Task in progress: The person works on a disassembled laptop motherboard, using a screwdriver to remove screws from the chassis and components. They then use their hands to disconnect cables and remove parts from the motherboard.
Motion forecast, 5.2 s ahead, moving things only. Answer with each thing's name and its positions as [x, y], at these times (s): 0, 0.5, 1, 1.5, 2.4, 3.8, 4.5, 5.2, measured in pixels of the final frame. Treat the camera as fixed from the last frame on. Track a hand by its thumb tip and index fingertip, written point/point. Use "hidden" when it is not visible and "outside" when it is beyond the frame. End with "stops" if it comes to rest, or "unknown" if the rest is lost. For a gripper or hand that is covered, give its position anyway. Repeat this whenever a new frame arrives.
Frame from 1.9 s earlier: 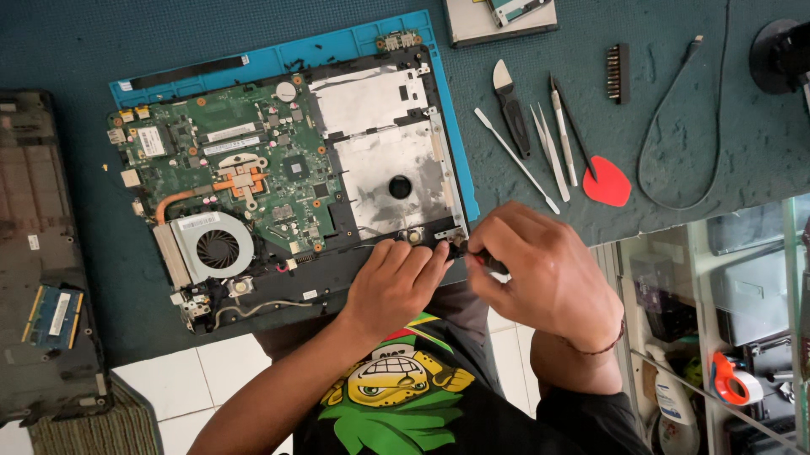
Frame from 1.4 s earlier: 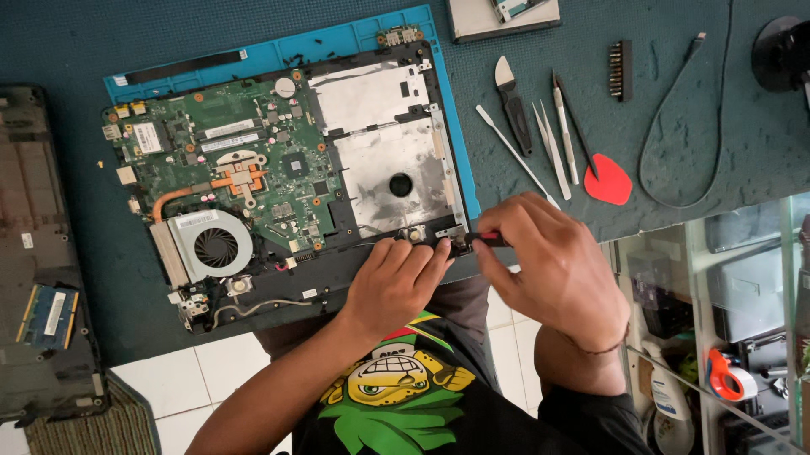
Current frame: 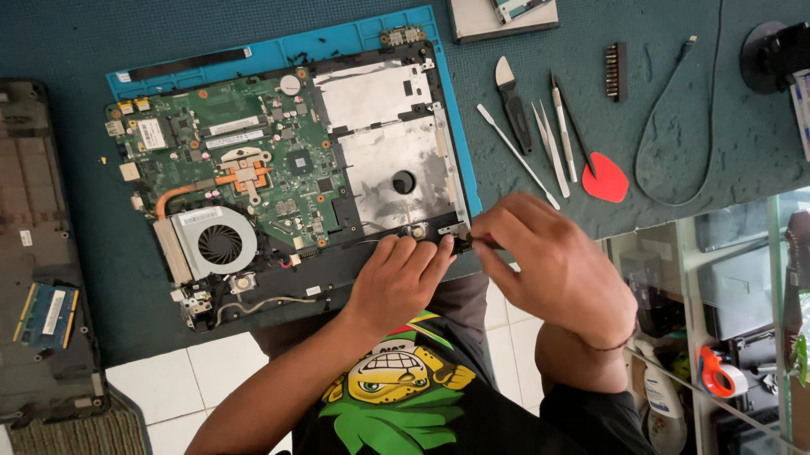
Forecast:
black and red precision screwdriver: [486, 241] [485, 246] [488, 240] [499, 229] [488, 250] [491, 235] [529, 224] [475, 224]
left hand: [453, 257]/[449, 239] [454, 255]/[449, 240] [453, 254]/[448, 239] [452, 256]/[449, 238] [454, 256]/[450, 239] [454, 254]/[449, 241] [462, 268]/[448, 245] [390, 262]/[389, 259]
right hand: [480, 239]/[483, 237] [489, 243]/[486, 247] [489, 244]/[488, 240] [483, 226]/[498, 223] [488, 247]/[481, 246] [482, 238]/[489, 229] [533, 206]/[546, 203] [477, 207]/[484, 202]

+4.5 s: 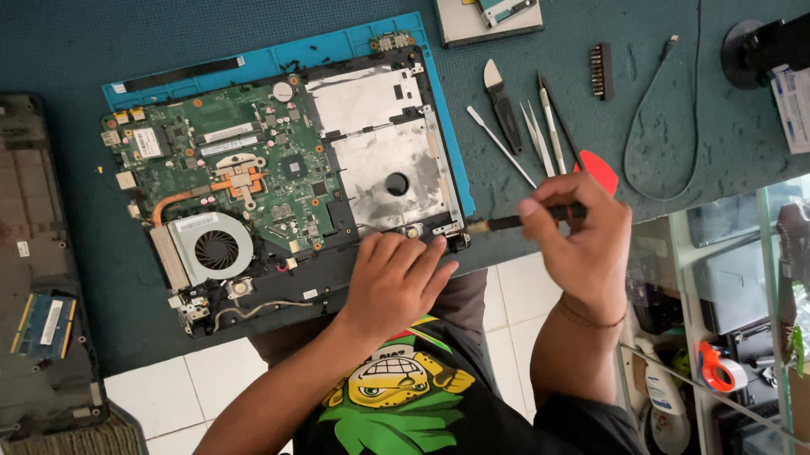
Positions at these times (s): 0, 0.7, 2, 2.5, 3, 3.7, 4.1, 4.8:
black and red precision screwdriver: [521, 220] [469, 221] [418, 156] [418, 158] [422, 157] [336, 234] [251, 282] [192, 325]
left hand: [457, 265]/[443, 243] [385, 260]/[385, 257] [222, 80]/[221, 86] [218, 78]/[223, 95] [151, 83]/[173, 71] [107, 349]/[127, 293] [180, 335]/[175, 320] [199, 327]/[171, 316]
right hand: [524, 201]/[537, 198] [470, 204]/[477, 199] [436, 140]/[441, 144] [434, 143]/[441, 145] [435, 141]/[440, 145] [330, 230]/[343, 221] [232, 286]/[241, 272] [178, 318]/[195, 314]

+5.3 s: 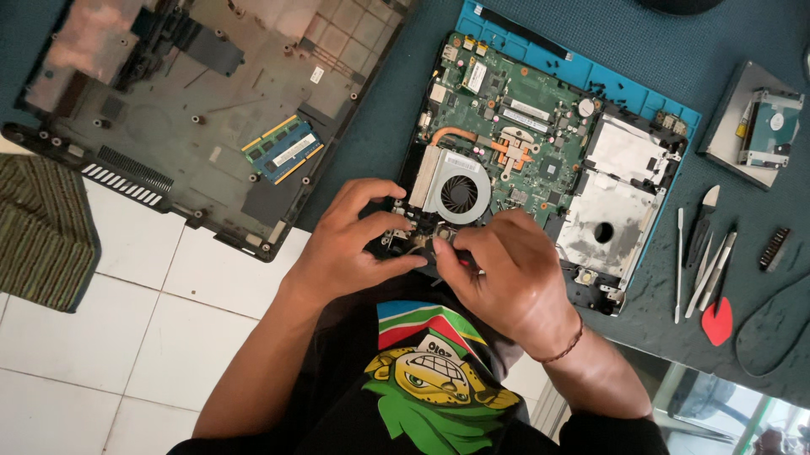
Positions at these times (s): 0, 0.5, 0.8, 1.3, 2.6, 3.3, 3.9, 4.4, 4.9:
black and red precision screwdriver: [456, 254] [457, 255] [453, 255] [508, 235] [455, 247] [434, 241] [438, 243] [424, 235] [420, 236]
left hand: [425, 254]/[408, 229] [421, 257]/[410, 228] [421, 263]/[410, 232] [422, 265]/[413, 224] [423, 261]/[408, 234] [423, 259]/[409, 231] [426, 259]/[408, 233] [422, 252]/[408, 234] [404, 235]/[407, 234]
right hand: [442, 237]/[462, 244] [443, 238]/[464, 247] [435, 240]/[460, 248] [513, 213]/[539, 228] [437, 226]/[457, 239] [421, 216]/[449, 241] [430, 215]/[449, 244] [416, 243]/[427, 257] [420, 231]/[438, 250]

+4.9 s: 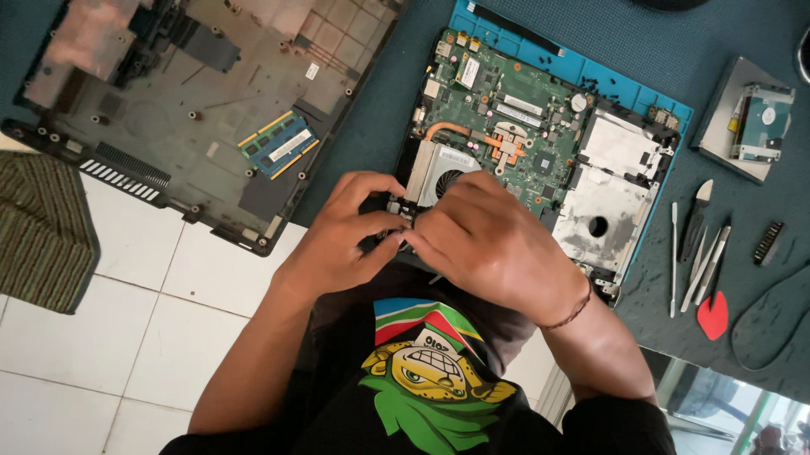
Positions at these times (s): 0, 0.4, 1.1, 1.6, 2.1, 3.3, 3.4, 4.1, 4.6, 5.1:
black and red precision screwdriver: [415, 226] [417, 223] [415, 224] [416, 220] [418, 224] [413, 218] [412, 220] [429, 233] [433, 231] [414, 227]
left hand: [401, 229]/[403, 228] [392, 228]/[406, 225] [411, 243]/[407, 228] [404, 236]/[417, 227] [417, 256]/[411, 210] [418, 249]/[405, 220] [416, 249]/[406, 220] [414, 246]/[404, 204] stops
right hand: [415, 221]/[433, 240] [417, 232]/[435, 254] [419, 261]/[424, 273] [404, 280]/[415, 236] [429, 254]/[425, 252] [431, 248]/[417, 243] [436, 254]/[418, 255] [449, 255]/[406, 262] [409, 255]/[409, 240] [396, 251]/[422, 232]

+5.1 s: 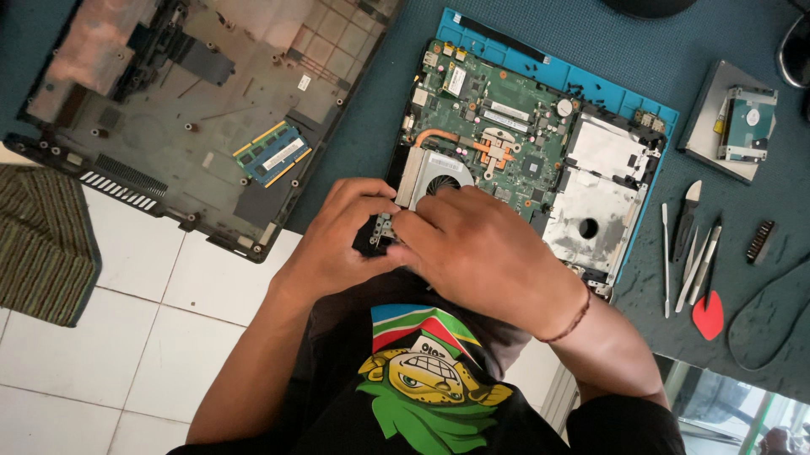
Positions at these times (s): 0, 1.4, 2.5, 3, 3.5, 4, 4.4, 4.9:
black and red precision screwdriver: [402, 229] [420, 230] [419, 222] [423, 233] [458, 224] [527, 242] [588, 233] [586, 225]
left hand: [408, 253]/[396, 209] [401, 252]/[402, 200] [401, 254]/[392, 222] [402, 247]/[392, 224] [411, 278]/[397, 217] [470, 254]/[472, 237] [510, 180]/[505, 186] [515, 64]/[523, 78]
right hand: [385, 252]/[411, 233] [413, 238]/[402, 248] [413, 225]/[407, 230] [422, 237]/[403, 242] [450, 227]/[460, 213] [556, 226]/[555, 229] [614, 223]/[610, 228] [605, 219]/[602, 226]

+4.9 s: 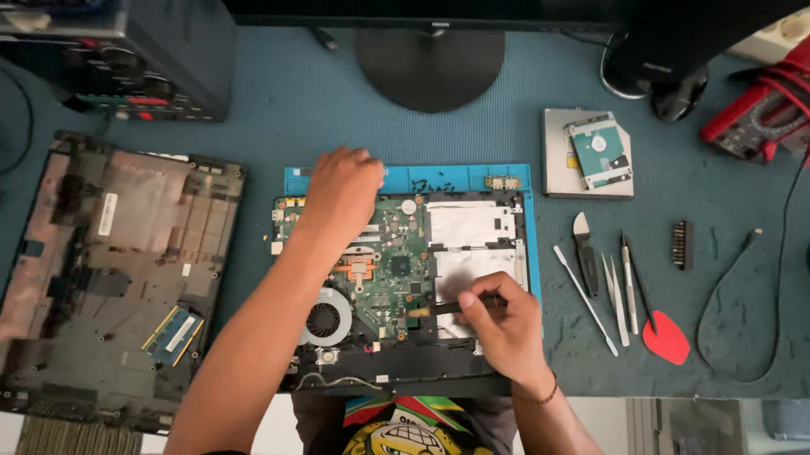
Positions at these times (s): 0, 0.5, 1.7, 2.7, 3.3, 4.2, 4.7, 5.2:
black and red precision screwdriver: [453, 306] [454, 312] [270, 381] [226, 397] [240, 398] [228, 382] [231, 388] [251, 388]
left hand: [358, 185]/[369, 192] [360, 207]/[361, 213] [227, 420]/[259, 381] [237, 370]/[257, 353] [241, 370]/[257, 355] stops
right hand: [464, 297]/[471, 300] [463, 303]/[471, 305] [269, 374]/[274, 372] [221, 422]/[209, 427] [216, 413]/[223, 415] [220, 406]/[232, 397] [227, 397]/[245, 381] [253, 398]/[225, 405]

